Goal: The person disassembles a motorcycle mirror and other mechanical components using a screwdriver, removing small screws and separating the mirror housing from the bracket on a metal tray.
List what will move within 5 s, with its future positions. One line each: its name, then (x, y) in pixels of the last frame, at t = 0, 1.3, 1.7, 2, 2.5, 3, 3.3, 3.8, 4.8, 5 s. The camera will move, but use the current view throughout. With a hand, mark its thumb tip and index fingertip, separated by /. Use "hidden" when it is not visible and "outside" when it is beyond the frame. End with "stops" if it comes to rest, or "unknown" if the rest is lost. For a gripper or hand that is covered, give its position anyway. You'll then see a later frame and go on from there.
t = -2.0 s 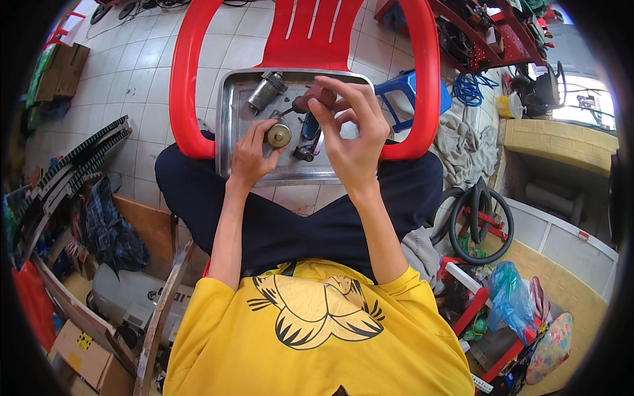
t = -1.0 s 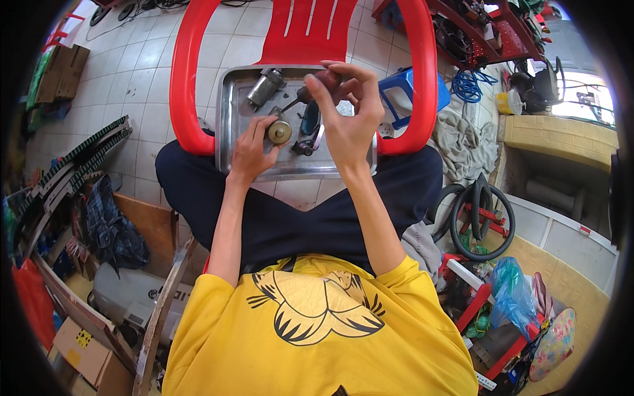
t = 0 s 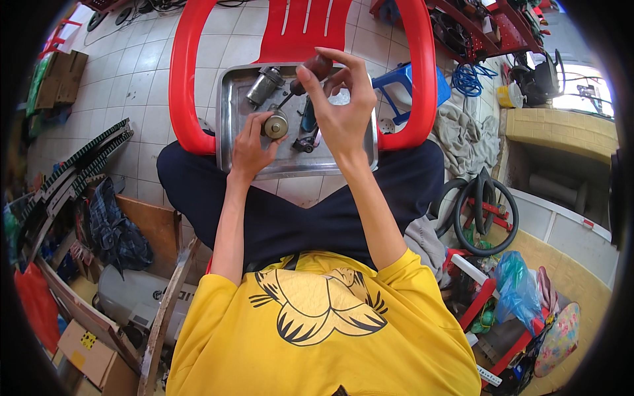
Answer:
right hand: (306, 69)/(319, 52) (300, 90)/(315, 74) (300, 89)/(308, 64) (298, 89)/(310, 62) (304, 87)/(322, 65) (299, 84)/(311, 61) (300, 84)/(316, 58) (296, 83)/(305, 68) (297, 87)/(311, 64) (303, 81)/(315, 62)

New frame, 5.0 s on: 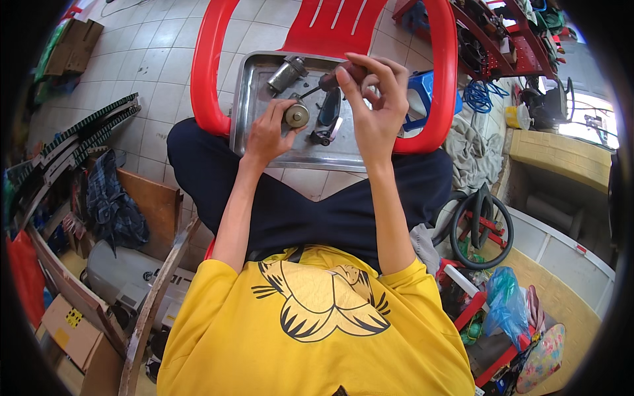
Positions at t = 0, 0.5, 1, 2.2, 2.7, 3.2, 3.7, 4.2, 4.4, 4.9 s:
right hand: (337, 73)/(351, 56) (335, 73)/(354, 50) (334, 75)/(347, 45) (340, 70)/(351, 48) (328, 68)/(343, 45) (325, 77)/(353, 50) (326, 85)/(346, 60) (329, 79)/(352, 60) stops

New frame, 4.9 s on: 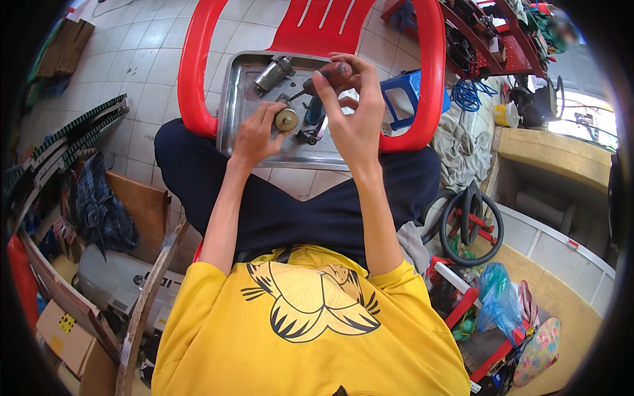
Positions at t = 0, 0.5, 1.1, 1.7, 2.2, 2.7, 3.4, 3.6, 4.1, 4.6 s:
screwdriver with dark red handle: (312, 85) (313, 91) (325, 87) (314, 57) (328, 79) (364, 92) (327, 144) (330, 153) (316, 94) (307, 97)
right hand: (316, 79)/(335, 60) (317, 83)/(334, 62) (343, 80)/(344, 71) (305, 63)/(323, 60) (320, 82)/(319, 94) (345, 90)/(338, 101) (310, 141)/(318, 130) (311, 142)/(318, 139) (306, 102)/(305, 93) (300, 105)/(300, 97)

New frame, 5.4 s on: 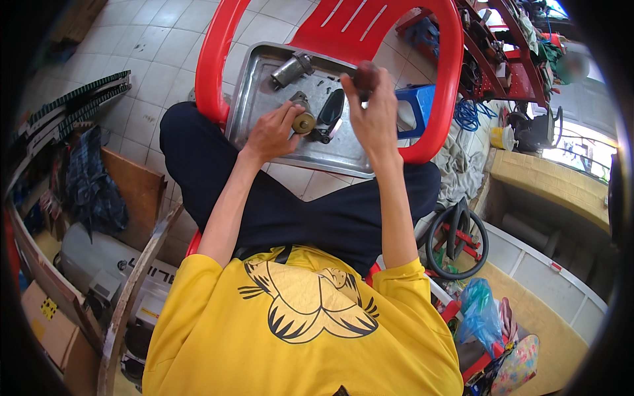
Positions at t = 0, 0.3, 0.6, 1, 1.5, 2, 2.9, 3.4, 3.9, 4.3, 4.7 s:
screwdriver with dark red handle: (364, 84) (367, 127) (337, 148) (332, 144) (331, 144) (322, 144) (331, 126) (343, 103) stops
right hand: (338, 80)/(359, 78) (358, 132)/(375, 126) (335, 159)/(347, 153) (328, 157)/(339, 148) (325, 158)/(336, 149) (303, 168)/(325, 148) (331, 144)/(347, 129) (351, 112)/(373, 94) (352, 106)/(370, 91) (350, 105)/(369, 84) (353, 103)/(368, 84)

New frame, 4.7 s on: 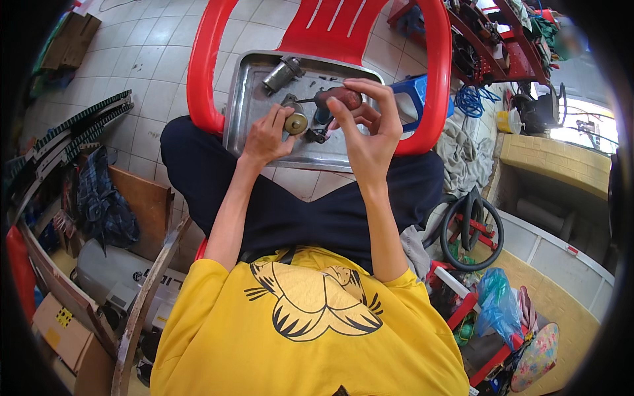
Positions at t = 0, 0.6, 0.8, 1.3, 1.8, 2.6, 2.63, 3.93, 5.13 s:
screwdriver with dark red handle: (324, 99) (326, 95) (329, 101) (358, 101) (313, 88) (332, 89) (336, 90) (362, 134) (350, 123)
cylindrical metal starter motor: (295, 122) (295, 121) (294, 121) (294, 123) (286, 120) (281, 115) (280, 113) (297, 109) (305, 104)
left hand: (296, 132)/(291, 110) (298, 131)/(291, 109) (298, 132)/(291, 109) (297, 132)/(293, 111) (300, 130)/(295, 109) (299, 125)/(293, 98) (299, 123)/(292, 96) (284, 114)/(268, 101) (283, 80)/(258, 75)
right hand: (336, 99)/(349, 79) (328, 99)/(348, 78) (331, 99)/(346, 79) (352, 84)/(368, 74) (298, 98)/(308, 86) (314, 91)/(325, 82) (314, 90)/(326, 82) (395, 144)/(387, 141) (351, 147)/(366, 123)

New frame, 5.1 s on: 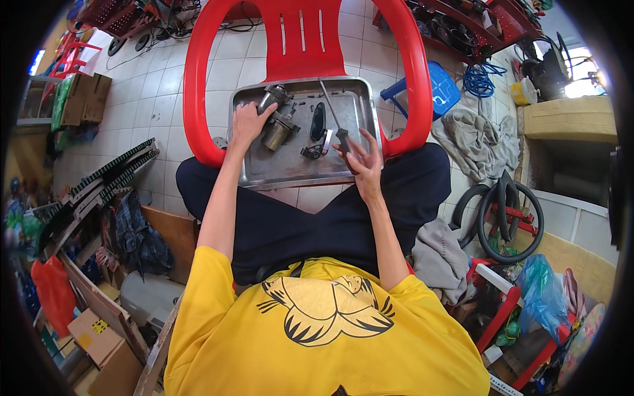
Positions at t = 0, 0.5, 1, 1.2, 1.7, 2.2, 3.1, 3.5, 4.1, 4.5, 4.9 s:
screwdriver with dark red handle: (341, 133) (344, 132) (343, 133) (344, 132) (344, 134) (346, 135) (345, 133) (347, 133) (354, 131) (361, 131) (362, 131)
cylindrical metal starter motor: (271, 99) (258, 101) (274, 146) (277, 151) (281, 159) (280, 153) (282, 146) (285, 146) (280, 149) stops
left hand: (276, 107)/(256, 108) (252, 98)/(258, 111) (272, 145)/(263, 154) (285, 155)/(263, 151) (279, 173)/(274, 157) (267, 149)/(271, 155) (281, 149)/(268, 159) (286, 154)/(267, 156) (263, 138)/(255, 141) (266, 120)/(260, 121) (328, 153)/(317, 140)
right hand: (346, 155)/(358, 129) (353, 150)/(357, 130) (350, 150)/(350, 136) (352, 151)/(352, 135) (351, 152)/(352, 136) (354, 151)/(354, 136) (353, 151)/(353, 136) (355, 151)/(355, 136) (360, 151)/(362, 136) (368, 149)/(369, 135) (369, 149)/(370, 134)

